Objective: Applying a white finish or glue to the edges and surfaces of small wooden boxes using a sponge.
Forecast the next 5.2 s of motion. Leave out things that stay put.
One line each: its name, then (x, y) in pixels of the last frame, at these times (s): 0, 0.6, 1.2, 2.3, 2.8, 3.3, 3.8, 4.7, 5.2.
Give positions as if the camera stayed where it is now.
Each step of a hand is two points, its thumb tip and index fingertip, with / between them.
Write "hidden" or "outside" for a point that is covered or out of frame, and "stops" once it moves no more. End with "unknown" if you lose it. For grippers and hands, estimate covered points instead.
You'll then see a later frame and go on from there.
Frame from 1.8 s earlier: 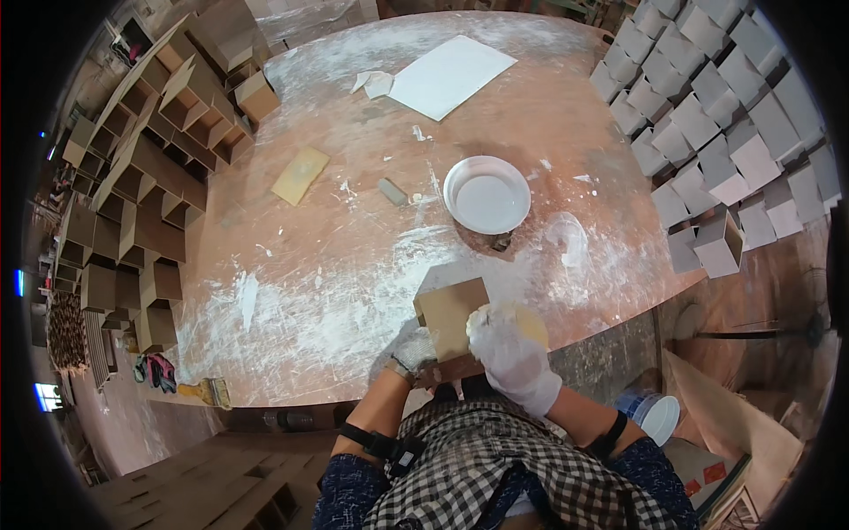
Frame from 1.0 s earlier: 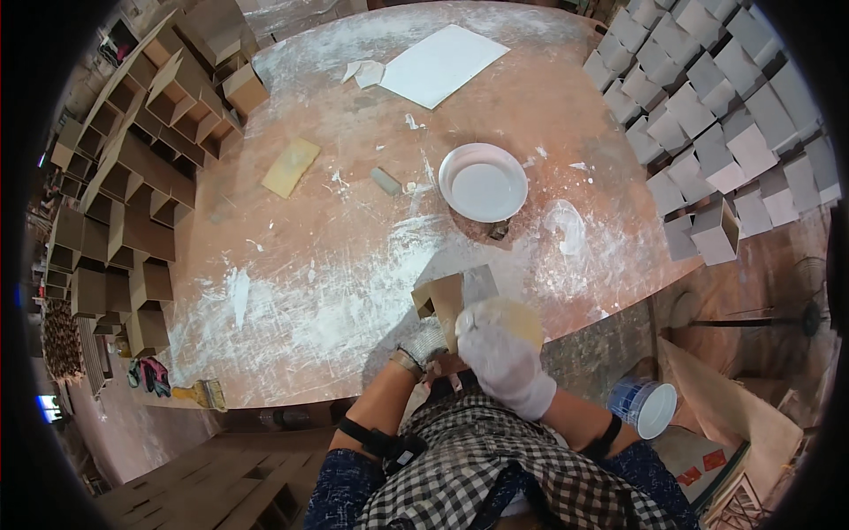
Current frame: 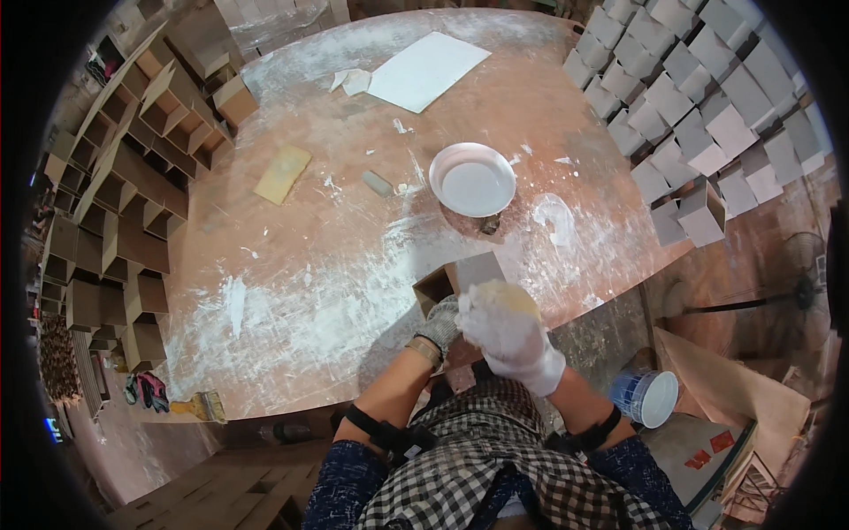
small open wooden box: (456, 284) (458, 288) (461, 295) (467, 289) (468, 274) (482, 278) (460, 287) (462, 280) (466, 278)
round paint-covered sponge: (500, 305) (502, 252) (510, 257) (537, 340) (528, 247) (572, 327) (562, 318) (556, 277) (542, 304)
left hand: (475, 317)/(469, 303) (485, 310)/(483, 292) (464, 319)/(462, 306) (477, 311)/(472, 295) (502, 294)/(488, 286) (504, 297)/(487, 283) (476, 301)/(463, 297) (482, 299)/(473, 277) (487, 293)/(482, 276)
right hand: (481, 329)/(470, 322) (480, 275)/(470, 256) (514, 272)/(509, 252) (535, 357)/(520, 351) (515, 266)/(509, 260) (584, 341)/(563, 331) (581, 337)/(562, 307) (557, 293)/(550, 272) (530, 316)/(521, 307)

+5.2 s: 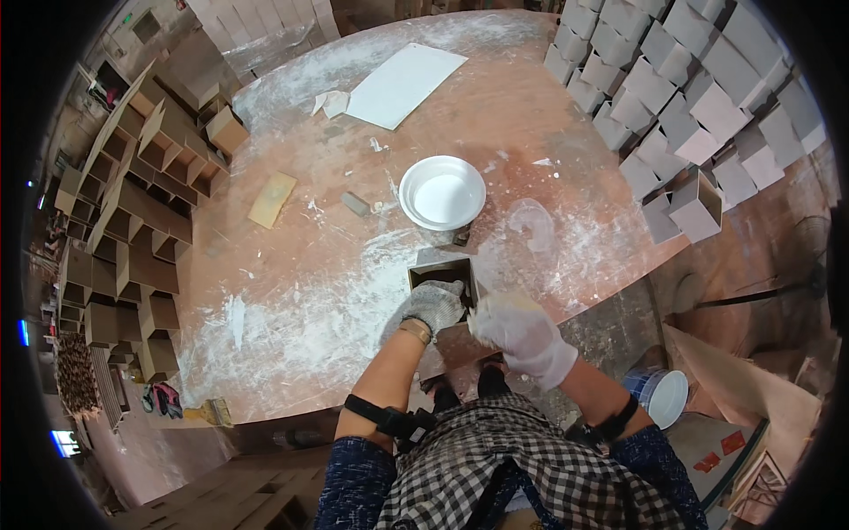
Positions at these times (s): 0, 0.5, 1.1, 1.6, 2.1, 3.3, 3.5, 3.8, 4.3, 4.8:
small open wooden box: (443, 289) (444, 291) (434, 302) (426, 313) (434, 315) (435, 314) (432, 315) (431, 318) (439, 311) (439, 310)
round paint-covered sponge: (504, 315) (502, 263) (540, 304) (458, 330) (473, 336) (463, 285) (463, 321) (463, 307) (475, 339) (475, 341)
left hand: (464, 303)/(460, 287) (465, 306)/(460, 291) (461, 313)/(448, 284) (433, 328)/(436, 312) (438, 327)/(442, 315) (450, 327)/(451, 310) (448, 330)/(449, 311) (449, 322)/(449, 305) (455, 329)/(452, 307) (454, 337)/(450, 314)
right hand: (493, 327)/(481, 320) (481, 279)/(468, 269) (538, 323)/(532, 292) (471, 375)/(451, 324) (477, 343)/(471, 326) (465, 292)/(462, 270) (455, 324)/(450, 303) (457, 316)/(450, 296) (457, 341)/(455, 321) (471, 355)/(460, 347)

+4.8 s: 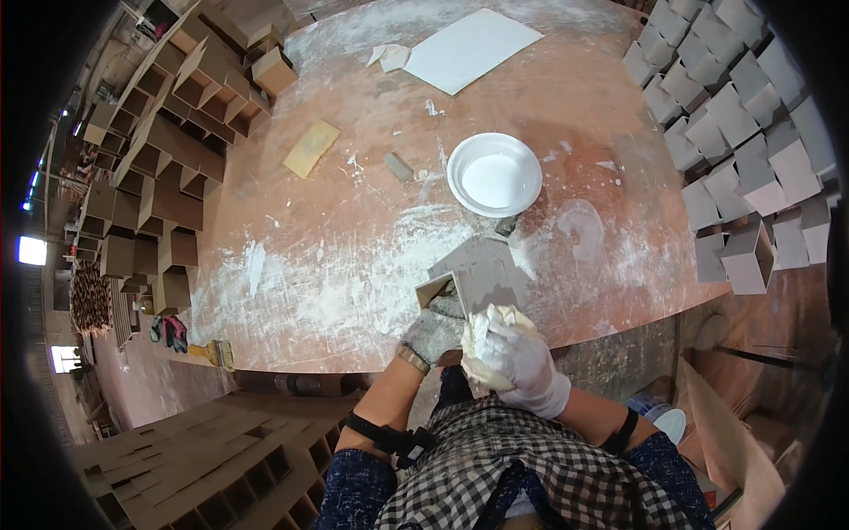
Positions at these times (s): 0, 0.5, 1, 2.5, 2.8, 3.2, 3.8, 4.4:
round paint-covered sponge: (494, 346) (499, 342) (523, 221) (519, 376) (571, 346) (559, 316) (507, 260) (512, 264)
left hand: (474, 329)/(475, 303) (472, 334)/(472, 308) (470, 320)/(469, 297) (462, 312)/(468, 296) (464, 313)/(467, 293) (454, 310)/(451, 297) (479, 297)/(473, 278) (490, 299)/(485, 274)
right hand: (486, 359)/(476, 350) (489, 358)/(485, 341) (516, 242)/(513, 204) (516, 389)/(507, 375) (566, 361)/(572, 327) (555, 336)/(559, 300) (511, 274)/(494, 252) (495, 283)/(485, 262)

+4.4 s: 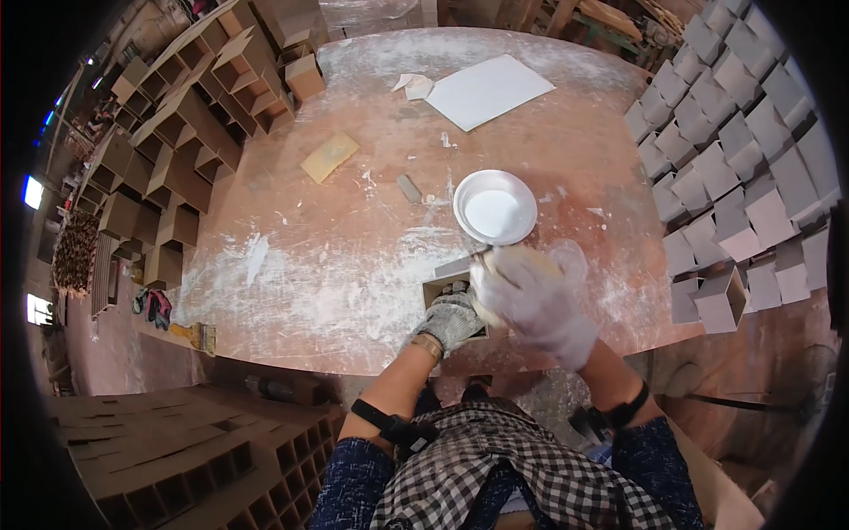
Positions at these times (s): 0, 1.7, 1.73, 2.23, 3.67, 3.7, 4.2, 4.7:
small open wooden box: (458, 305) (459, 309) (457, 309) (430, 320) (475, 304) (480, 303) (517, 295) (517, 295)
round paint-covered sponge: (512, 281) (536, 243) (530, 237) (525, 287) (543, 332) (545, 332) (551, 343) (558, 339)
left hand: (480, 320)/(478, 298) (450, 322)/(447, 306) (451, 322)/(448, 307) (416, 335)/(417, 319) (468, 316)/(474, 305) (477, 316)/(482, 305) (526, 350)/(521, 321) (361, 420)/(347, 393)
right hand: (495, 296)/(490, 276) (538, 259)/(535, 227) (535, 259)/(531, 225) (557, 282)/(532, 264) (568, 340)/(552, 305) (571, 341)/(554, 306) (573, 356)/(552, 319) (580, 347)/(558, 317)

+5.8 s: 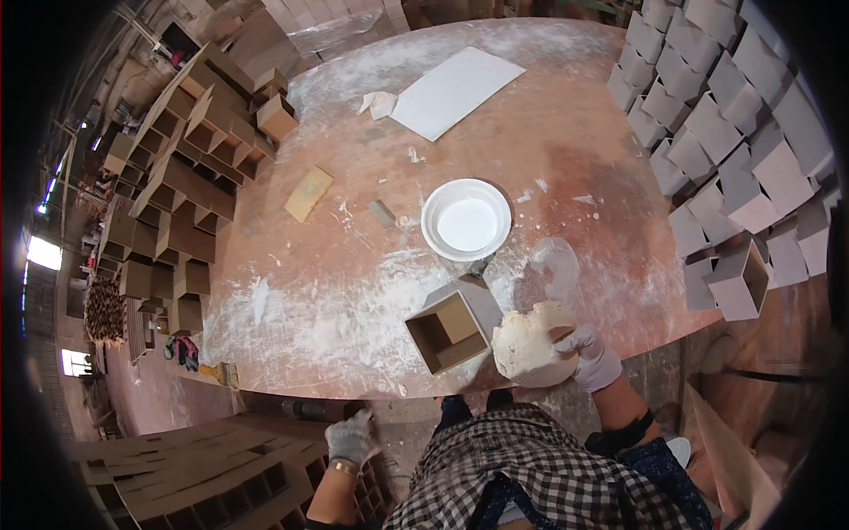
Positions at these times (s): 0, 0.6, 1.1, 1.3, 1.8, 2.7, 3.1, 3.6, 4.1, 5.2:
small open wooden box: (451, 330) (449, 320) (419, 344) (433, 342) (443, 347) (464, 336) (465, 346) (459, 348) (465, 345) (471, 340)
round paint-covered sponge: (535, 344) (479, 234) (461, 233) (484, 229) (526, 298) (547, 352) (551, 351) (497, 325) (504, 317) (498, 390)
left hand: (373, 428)/(366, 422) (475, 344)/(473, 325) (449, 360)/(442, 345) (453, 364)/(455, 350) (447, 363)/(450, 350) (477, 344)/(482, 334) (473, 358)/(482, 344) stops
right hand: (556, 348)/(537, 319) (492, 245)/(474, 223) (470, 237)/(462, 228) (491, 232)/(483, 223) (537, 313)/(523, 293) (566, 361)/(562, 324) (551, 383)/(542, 341) (501, 333)/(494, 314) (506, 325)/(503, 309) (492, 424)/(483, 409)

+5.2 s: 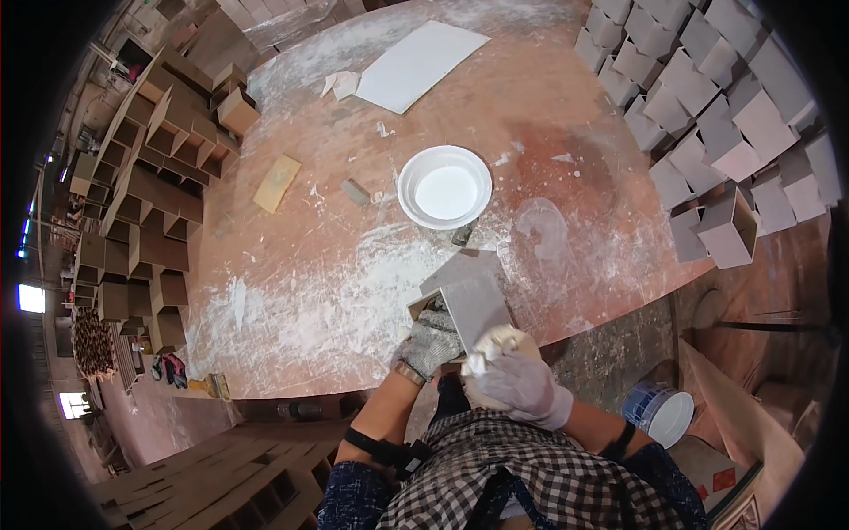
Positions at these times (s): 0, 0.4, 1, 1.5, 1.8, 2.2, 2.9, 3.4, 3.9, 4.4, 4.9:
small open wooden box: (460, 313) (461, 314) (451, 320) (442, 307) (447, 314) (446, 295) (440, 317) (447, 310) (440, 313) (464, 304) (456, 333)
round paint-covered sponge: (496, 362) (496, 263) (551, 330) (491, 337) (504, 304) (471, 347) (483, 299) (545, 345) (484, 302) (528, 389) (573, 347)
left hand: (468, 338)/(467, 319) (468, 328)/(467, 307) (422, 314)/(441, 302) (451, 321)/(454, 307) (457, 323)/(458, 303) (446, 314)/(459, 306) (455, 323)/(457, 302) (452, 329)/(452, 305) (431, 313)/(444, 296) (474, 322)/(471, 294) (468, 343)/(473, 330)
right hand: (496, 398)/(484, 384) (504, 279)/(493, 251) (583, 352)/(547, 315) (486, 353)/(468, 341) (506, 323)/(495, 296) (471, 362)/(455, 350) (483, 318)/(466, 303) (549, 359)/(550, 333) (487, 317)/(482, 290) (525, 415)/(504, 387) (568, 388)/(564, 361)

